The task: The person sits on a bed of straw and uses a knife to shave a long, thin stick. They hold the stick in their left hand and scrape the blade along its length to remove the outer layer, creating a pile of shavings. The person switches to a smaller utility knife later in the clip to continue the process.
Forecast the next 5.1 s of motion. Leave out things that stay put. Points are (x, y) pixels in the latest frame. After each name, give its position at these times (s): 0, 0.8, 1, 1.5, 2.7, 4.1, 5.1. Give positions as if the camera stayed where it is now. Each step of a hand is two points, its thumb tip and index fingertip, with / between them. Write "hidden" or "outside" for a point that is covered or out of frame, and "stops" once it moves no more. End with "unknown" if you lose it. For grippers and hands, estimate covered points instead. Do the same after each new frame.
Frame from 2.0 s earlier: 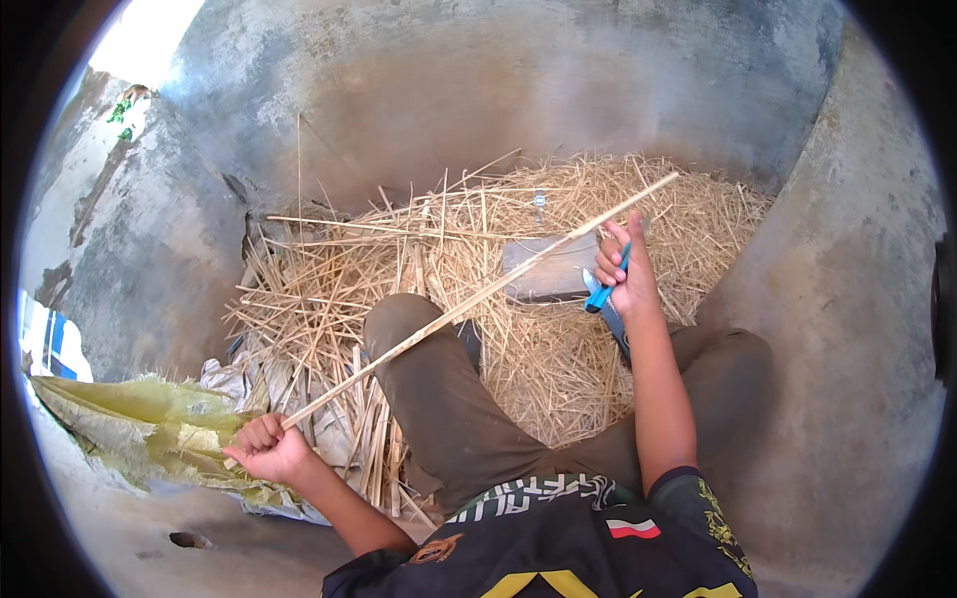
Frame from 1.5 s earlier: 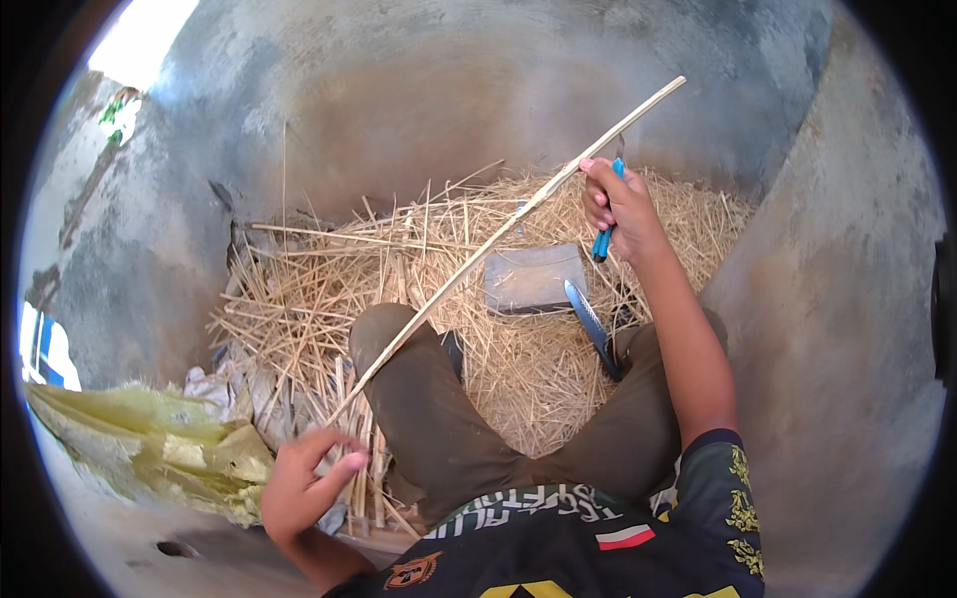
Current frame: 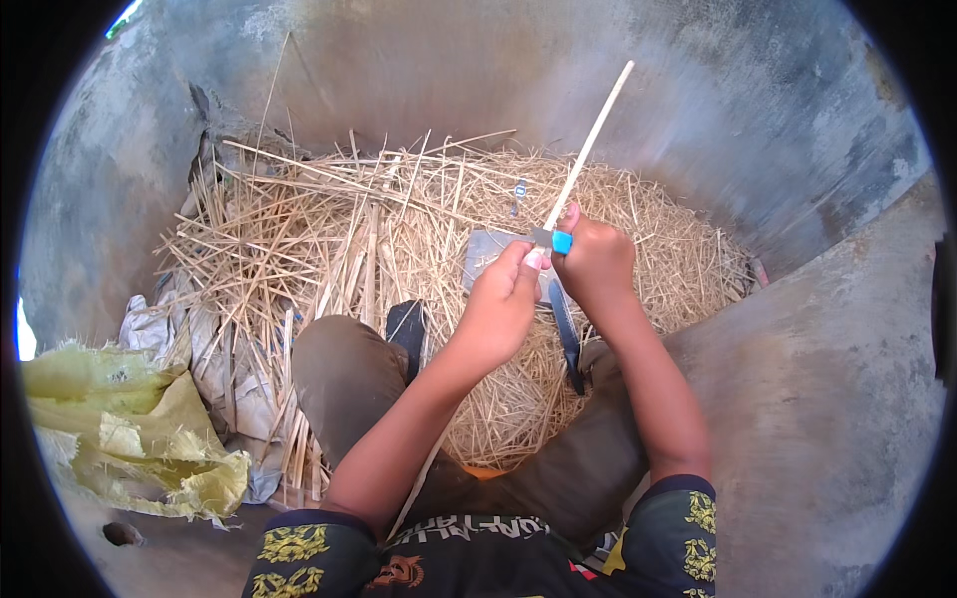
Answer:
long thin bamboo stick: (535, 257) (566, 260) (559, 267) (580, 326) (584, 322) (566, 300) (588, 298)
blue utility knife: (564, 242) (605, 211) (591, 230) (706, 227) (699, 226) (612, 250) (646, 230)
left hand: (537, 256)/(548, 264) (563, 270)/(568, 283) (561, 272)/(561, 288) (573, 336)/(562, 342) (585, 332)/(578, 347) (566, 307)/(554, 331) (586, 300)/(583, 324)
right hand: (567, 210)/(570, 242) (607, 197)/(607, 224) (592, 207)/(595, 234) (700, 230)/(697, 238) (691, 217)/(683, 238) (615, 231)/(619, 254) (641, 215)/(642, 241)

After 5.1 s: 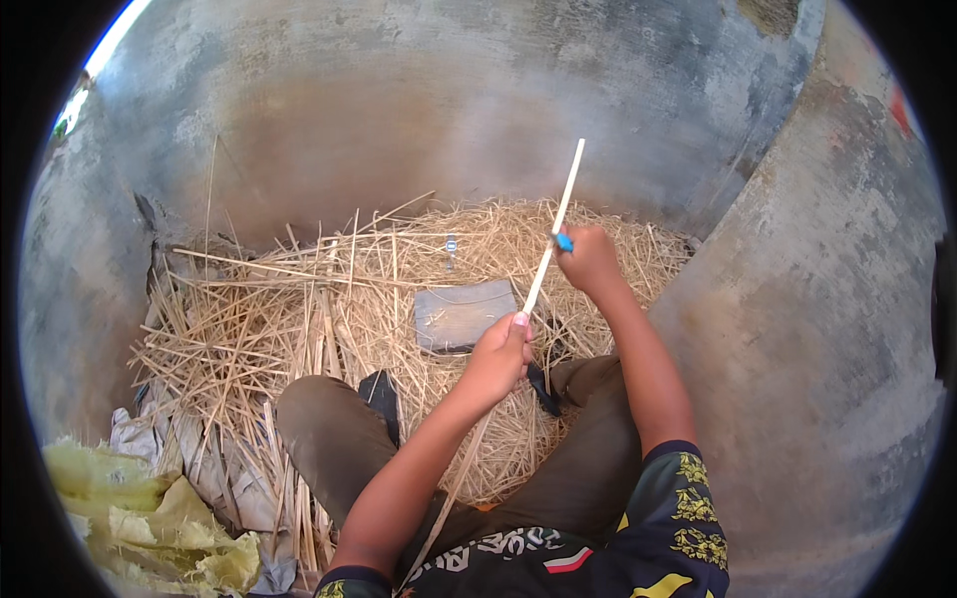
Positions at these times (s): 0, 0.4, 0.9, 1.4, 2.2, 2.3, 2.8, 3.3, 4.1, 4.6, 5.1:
long thin bamboo stick: (525, 314) (510, 315) (534, 349) (509, 326) (518, 338) (512, 333) (527, 350) (528, 342) (532, 343) (524, 326) (536, 337)
blue utility knife: (565, 242) (546, 235) (656, 240) (541, 268) (565, 246) (553, 256) (606, 189) (587, 236) (656, 215) (565, 234) (603, 186)
left hand: (523, 316)/(528, 338) (513, 320)/(506, 334) (540, 356)/(530, 364) (515, 329)/(506, 339) (527, 344)/(520, 355) (521, 343)/(516, 353) (532, 359)/(524, 367) (533, 349)/(530, 369) (531, 351)/(527, 374) (525, 335)/(522, 363) (539, 344)/(530, 371)
right hand: (556, 230)/(566, 253) (548, 227)/(557, 240) (650, 241)/(652, 254) (537, 251)/(550, 268) (565, 236)/(572, 256) (554, 240)/(565, 259) (607, 198)/(610, 212) (585, 223)/(592, 245) (647, 220)/(647, 229) (568, 215)/(575, 243) (610, 181)/(607, 201)

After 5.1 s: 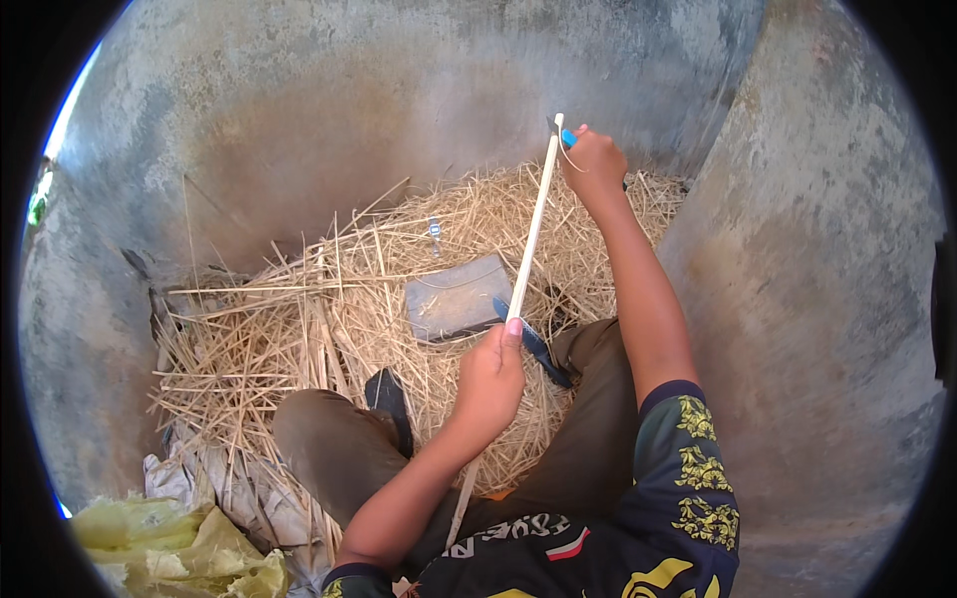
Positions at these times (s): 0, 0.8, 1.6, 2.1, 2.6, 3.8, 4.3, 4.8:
long thin bamboo stick: (513, 317) (506, 296) (542, 344) (514, 309) (519, 322) (466, 290) (465, 302) (488, 326)
blue utility knife: (570, 139) (571, 185) (589, 198) (601, 207) (602, 206) (490, 264) (484, 246) (528, 213)
left hand: (516, 324)/(514, 354) (503, 297)/(512, 332) (538, 336)/(537, 365) (524, 309)/(524, 339) (525, 329)/(530, 345) (470, 299)/(480, 306) (473, 310)/(478, 308) (502, 318)/(502, 323)
right hand: (576, 132)/(577, 154) (563, 168)/(576, 195) (603, 163)/(611, 175) (573, 163)/(571, 180) (578, 172)/(571, 178) (483, 267)/(491, 263) (487, 222)/(502, 237) (517, 226)/(533, 234)

